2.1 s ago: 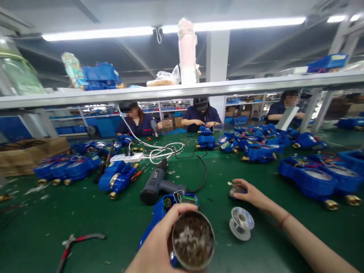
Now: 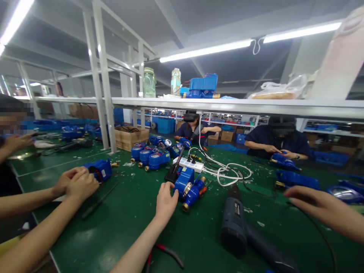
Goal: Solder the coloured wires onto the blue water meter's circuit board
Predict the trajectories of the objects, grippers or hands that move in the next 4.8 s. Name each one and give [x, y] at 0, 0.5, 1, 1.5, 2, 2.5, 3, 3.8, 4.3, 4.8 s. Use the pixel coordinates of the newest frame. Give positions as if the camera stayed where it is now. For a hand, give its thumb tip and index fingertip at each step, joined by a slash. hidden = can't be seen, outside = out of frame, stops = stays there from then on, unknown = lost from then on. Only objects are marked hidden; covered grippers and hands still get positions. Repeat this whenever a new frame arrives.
closed blue water meter with white label: [188, 187] [187, 188] [188, 204] [182, 204] [181, 200] [180, 204] [179, 206] [178, 216] [182, 213] [190, 211]
soldering iron in black stand: [173, 170] [173, 170] [173, 170] [174, 171] [175, 175] [172, 174] [178, 149] [242, 139] [347, 164] [354, 220]
left hand: [175, 189]/[174, 188] [176, 196]/[175, 186] [186, 203]/[176, 183] [190, 211]/[181, 187] [191, 211]/[182, 187] [188, 209]/[181, 186] [188, 208]/[181, 186] [184, 208]/[180, 186] [185, 203]/[180, 185] [199, 203]/[191, 189]

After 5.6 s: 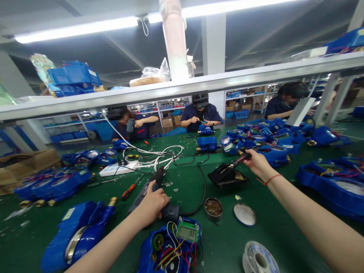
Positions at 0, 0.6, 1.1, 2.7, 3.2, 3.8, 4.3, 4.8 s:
closed blue water meter with white label: [77, 234] [77, 234] [68, 241] [90, 192] stops
dark grey heat gun: [149, 197] [139, 197] [137, 201] outside outside outside stops
open blue water meter with coloured wires: [169, 252] [169, 252] [169, 252] [169, 252] [169, 252] [169, 252] outside outside
red-handled cutting pliers: outside outside outside hidden hidden [124, 243] [140, 223] [140, 223]
left hand: [160, 214]/[164, 206] [145, 216]/[155, 208] [125, 223]/[129, 203] unknown
right hand: [245, 150]/[244, 153] [234, 155]/[234, 158] [202, 169]/[208, 169] outside outside [208, 219]/[204, 205] outside outside

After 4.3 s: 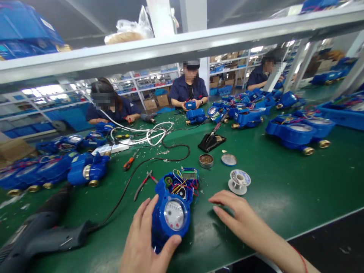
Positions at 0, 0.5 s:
right hand: [215, 205]/[209, 204] [208, 237]/[196, 233]

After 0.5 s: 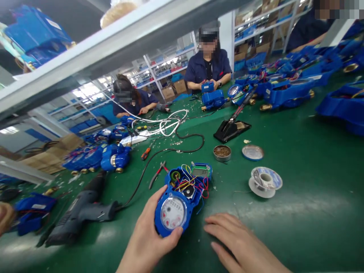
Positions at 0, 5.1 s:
right hand: [217, 242]/[203, 233] [189, 212]/[184, 215]

